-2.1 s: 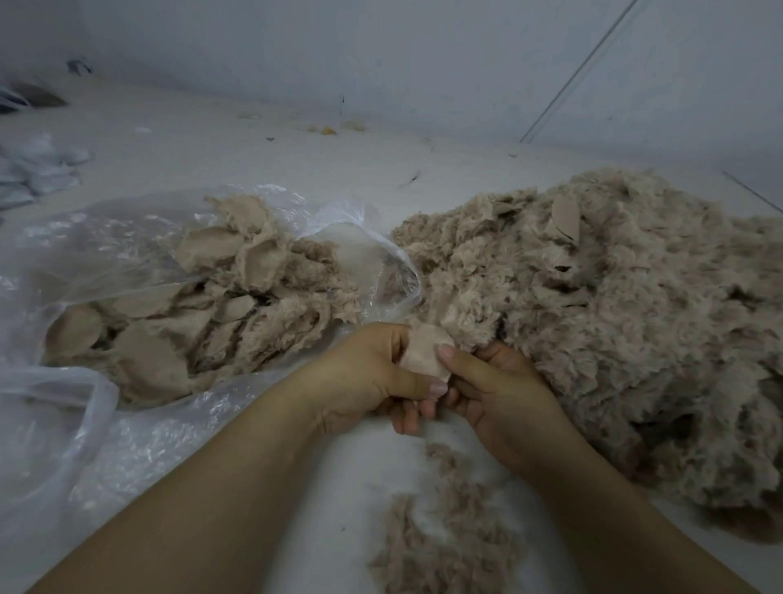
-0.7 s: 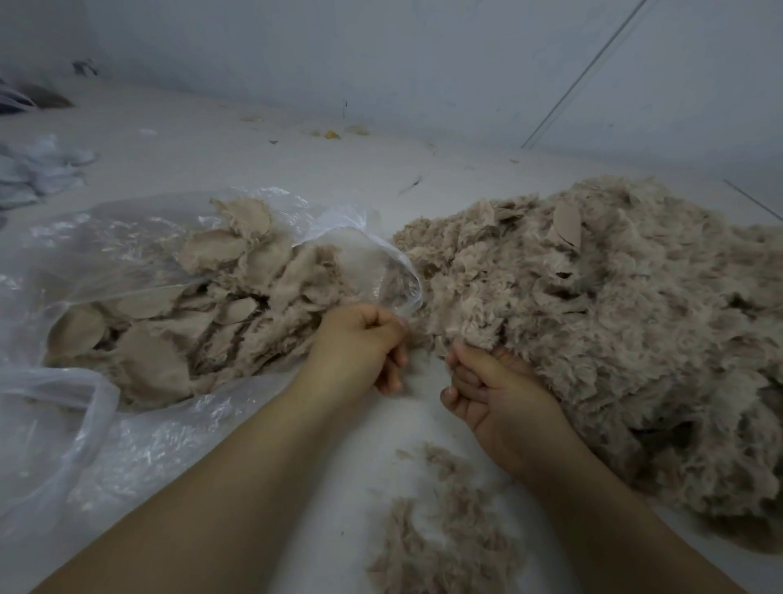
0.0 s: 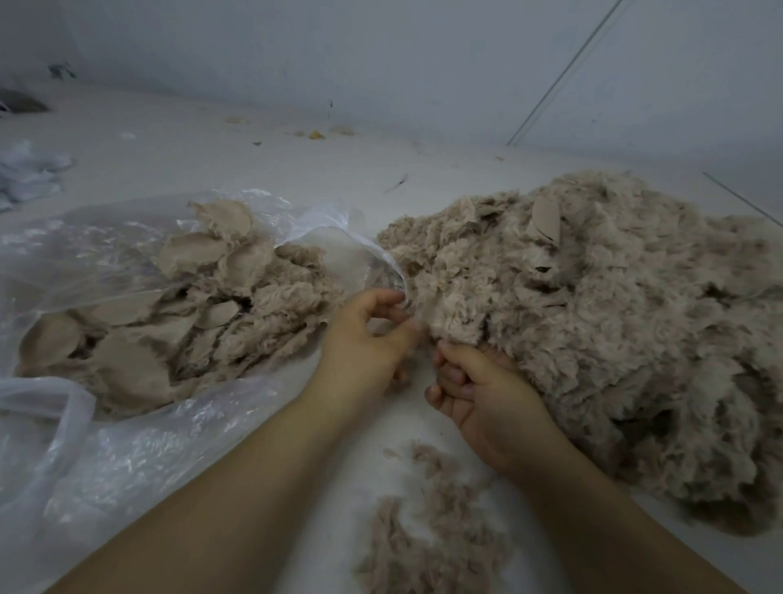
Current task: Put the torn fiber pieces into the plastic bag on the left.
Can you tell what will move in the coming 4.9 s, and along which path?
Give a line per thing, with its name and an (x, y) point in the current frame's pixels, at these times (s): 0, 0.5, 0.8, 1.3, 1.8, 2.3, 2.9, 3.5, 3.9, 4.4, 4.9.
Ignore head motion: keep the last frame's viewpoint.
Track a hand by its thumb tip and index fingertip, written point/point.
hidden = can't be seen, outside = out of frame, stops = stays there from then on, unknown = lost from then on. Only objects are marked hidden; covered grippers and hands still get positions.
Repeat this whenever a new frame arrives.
beige furry fabric piece: hidden hidden hidden (392, 276) (392, 276) (392, 276) (383, 298) (399, 307) (421, 326) (406, 334) (408, 344)
left hand: (414, 319)/(406, 298) (407, 336)/(408, 347) (407, 303)/(400, 263) (401, 328)/(413, 339) (398, 332)/(401, 343) (386, 297)/(405, 283) (367, 317)/(374, 278) (421, 336)/(411, 352) (435, 355)/(420, 373) (393, 313)/(409, 332) (410, 343)/(397, 368)
right hand: (437, 339)/(439, 351) (468, 327)/(445, 358) (468, 329)/(445, 358) (470, 330)/(449, 355) (472, 327)/(425, 327) (466, 329)/(421, 336) (449, 330)/(425, 342) (446, 328)/(414, 347) (430, 343)/(412, 351) (426, 345)/(420, 340) (438, 335)/(416, 337)

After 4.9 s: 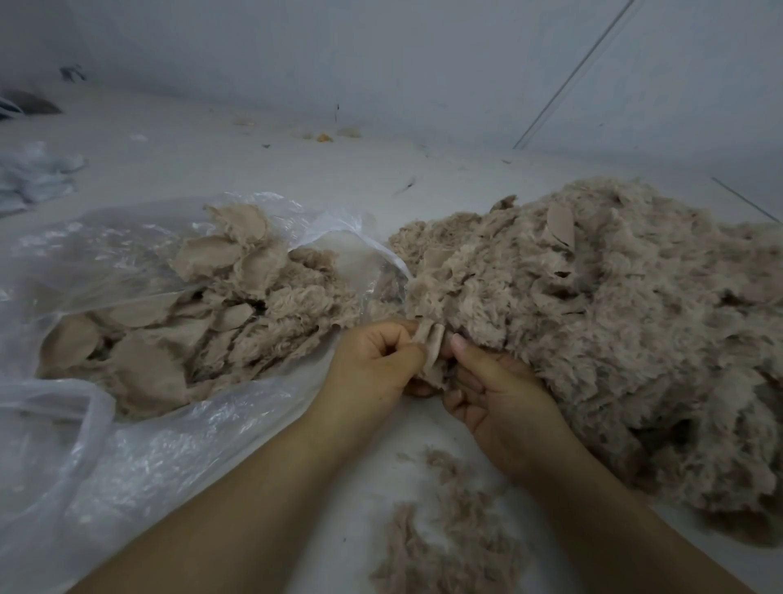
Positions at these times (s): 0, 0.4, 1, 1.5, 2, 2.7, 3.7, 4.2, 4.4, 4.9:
beige furry fabric piece: (429, 349) (430, 348) (434, 379) (434, 366) (441, 370) (440, 367) (406, 342) (417, 344) (415, 338) (397, 318)
left hand: (424, 347)/(410, 372) (426, 370)/(430, 388) (446, 332)/(436, 348) (417, 329)/(422, 335) (439, 350)/(453, 344) (485, 388)/(449, 341) (414, 325)/(425, 324) (424, 332)/(426, 336) (421, 326)/(423, 332) (390, 305)/(393, 317)
right hand: (454, 339)/(432, 341) (440, 345)/(426, 338) (432, 357)/(424, 362) (440, 366)/(446, 370) (447, 371)/(445, 368) (443, 360)/(425, 358) (446, 347)/(425, 347) (435, 358)/(418, 356) (435, 358)/(419, 357) (441, 351)/(445, 359)

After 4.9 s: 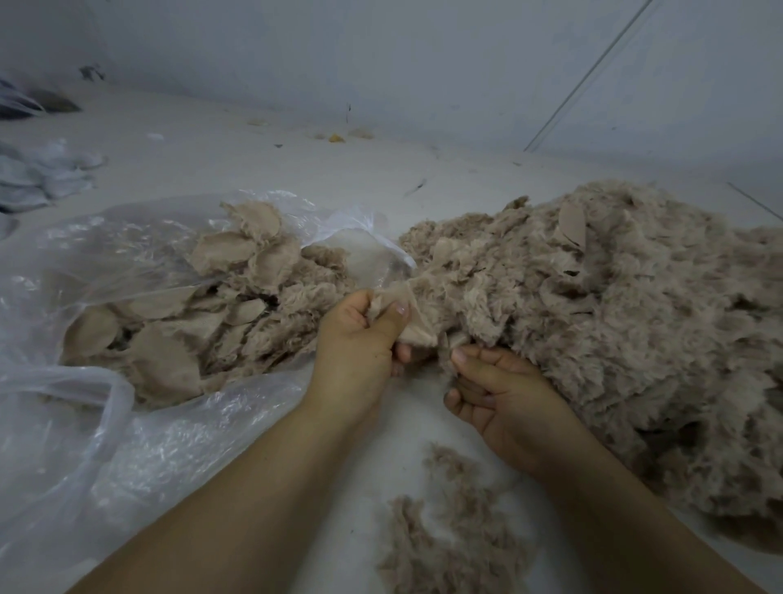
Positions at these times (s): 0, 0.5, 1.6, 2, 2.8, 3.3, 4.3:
beige furry fabric piece: (407, 316) (429, 349) (300, 306) stops
left hand: (400, 303)/(403, 314) (433, 330)/(426, 358) (417, 319)/(404, 310) (415, 339)/(403, 313) (416, 336)/(406, 349) (426, 327)/(436, 339) (427, 315)/(420, 343)
right hand: (450, 350)/(453, 358) (454, 350)/(449, 360) (455, 346)/(446, 358) (471, 340)/(448, 356) (451, 346)/(436, 328) (441, 355)/(431, 357) (447, 355)/(435, 362)

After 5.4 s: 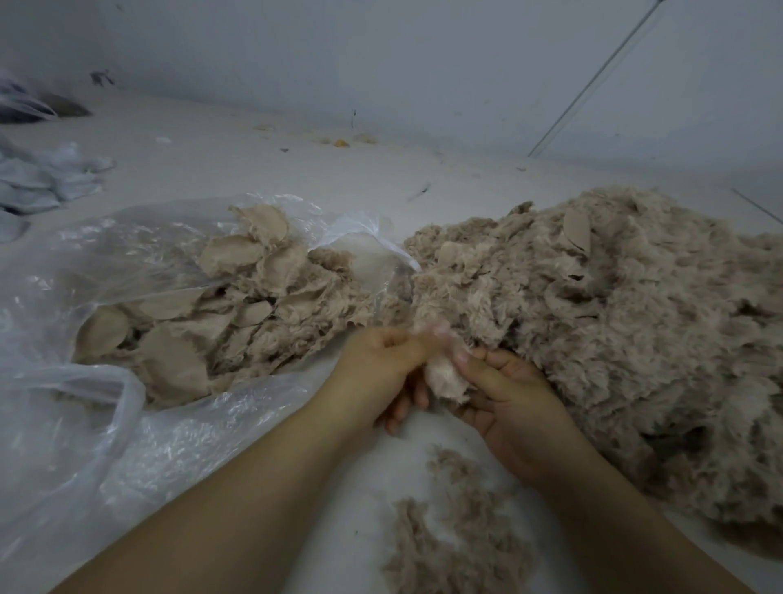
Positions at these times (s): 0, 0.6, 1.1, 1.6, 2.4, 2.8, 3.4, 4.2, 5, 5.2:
beige furry fabric piece: (447, 371) (364, 337) (301, 311) stops
beige furry fabric piece: hidden hidden hidden (419, 345) (444, 373) (460, 391) (441, 395) (448, 390) (451, 353) (449, 355)
left hand: (447, 327)/(428, 372) (310, 316)/(309, 319) (426, 335)/(426, 320) (407, 332)/(411, 343) (445, 377)/(479, 343) (443, 375)/(485, 342) (446, 354)/(442, 351) (440, 351)/(435, 349) (436, 337)/(438, 349) (434, 329)/(432, 341)
right hand: (455, 352)/(430, 359) (456, 351)/(454, 361) (456, 349)/(450, 361) (455, 351)/(449, 360) (458, 349)/(437, 365) (455, 357)/(437, 366) (457, 349)/(440, 344) (464, 345)/(450, 346) (467, 344)/(451, 352) (454, 353)/(433, 356)

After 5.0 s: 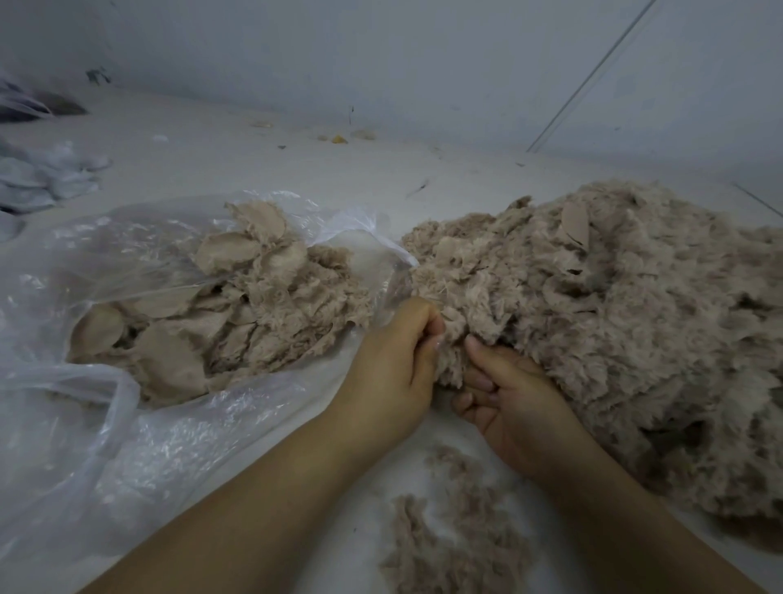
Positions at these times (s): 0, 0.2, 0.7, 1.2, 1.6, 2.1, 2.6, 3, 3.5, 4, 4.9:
beige furry fabric piece: (449, 349) (448, 351) (447, 350) (434, 387) (436, 375) (439, 367) (441, 370) (454, 364) (455, 368) (451, 358) (440, 369)
left hand: (434, 332)/(436, 345) (431, 325)/(430, 337) (411, 349)/(439, 324) (424, 370)/(451, 338) (419, 328)/(427, 337) (405, 327)/(414, 333) (449, 320)/(435, 351) (435, 328)/(431, 361) (443, 339)/(437, 364) (458, 368)/(437, 405) (436, 326)/(418, 382)
right hand: (465, 339)/(450, 348) (452, 349)/(432, 352) (458, 339)/(439, 346) (448, 351)/(434, 360) (441, 361)/(423, 351) (448, 356)/(441, 360) (451, 359)/(438, 357) (452, 345)/(424, 368) (459, 343)/(428, 360) (464, 338)/(432, 366) (449, 357)/(426, 361)

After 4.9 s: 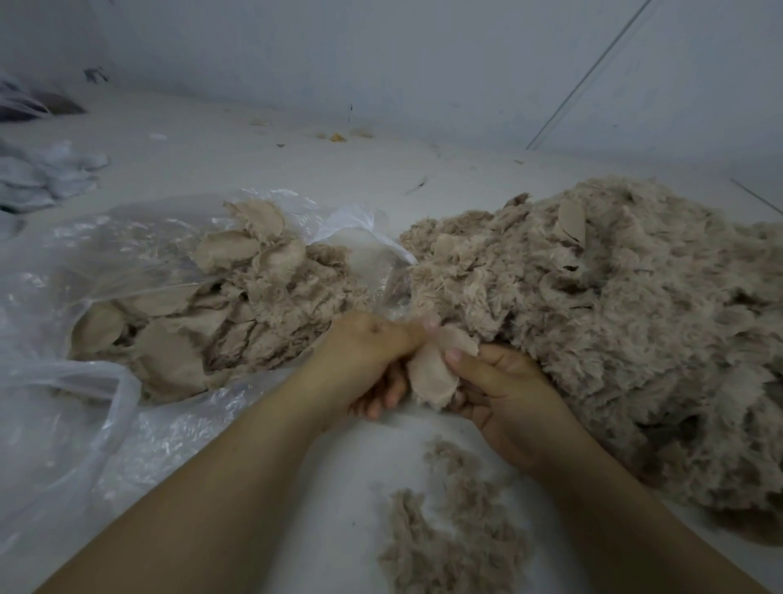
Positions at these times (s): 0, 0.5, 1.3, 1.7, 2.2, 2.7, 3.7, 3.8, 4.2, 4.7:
beige furry fabric piece: (437, 365) (420, 342) (306, 312) stops
beige furry fabric piece: hidden hidden (416, 369) (429, 376) (430, 367) (430, 358) (432, 341) (445, 347) (449, 366) (445, 358)
left hand: (433, 323)/(415, 379) (413, 328)/(399, 356) (410, 336)/(392, 337) (431, 342)/(433, 332) (432, 391)/(451, 400) (384, 330)/(401, 335) (414, 318)/(418, 340) (424, 324)/(422, 353) (445, 339)/(445, 363) (414, 301)/(409, 357)
right hand: (447, 354)/(424, 358) (465, 334)/(460, 360) (457, 338)/(445, 360) (446, 344)/(424, 342) (450, 344)/(434, 358) (452, 340)/(450, 355) (452, 354)/(451, 357) (450, 352)/(445, 358) (452, 343)/(424, 369) (461, 340)/(432, 353)

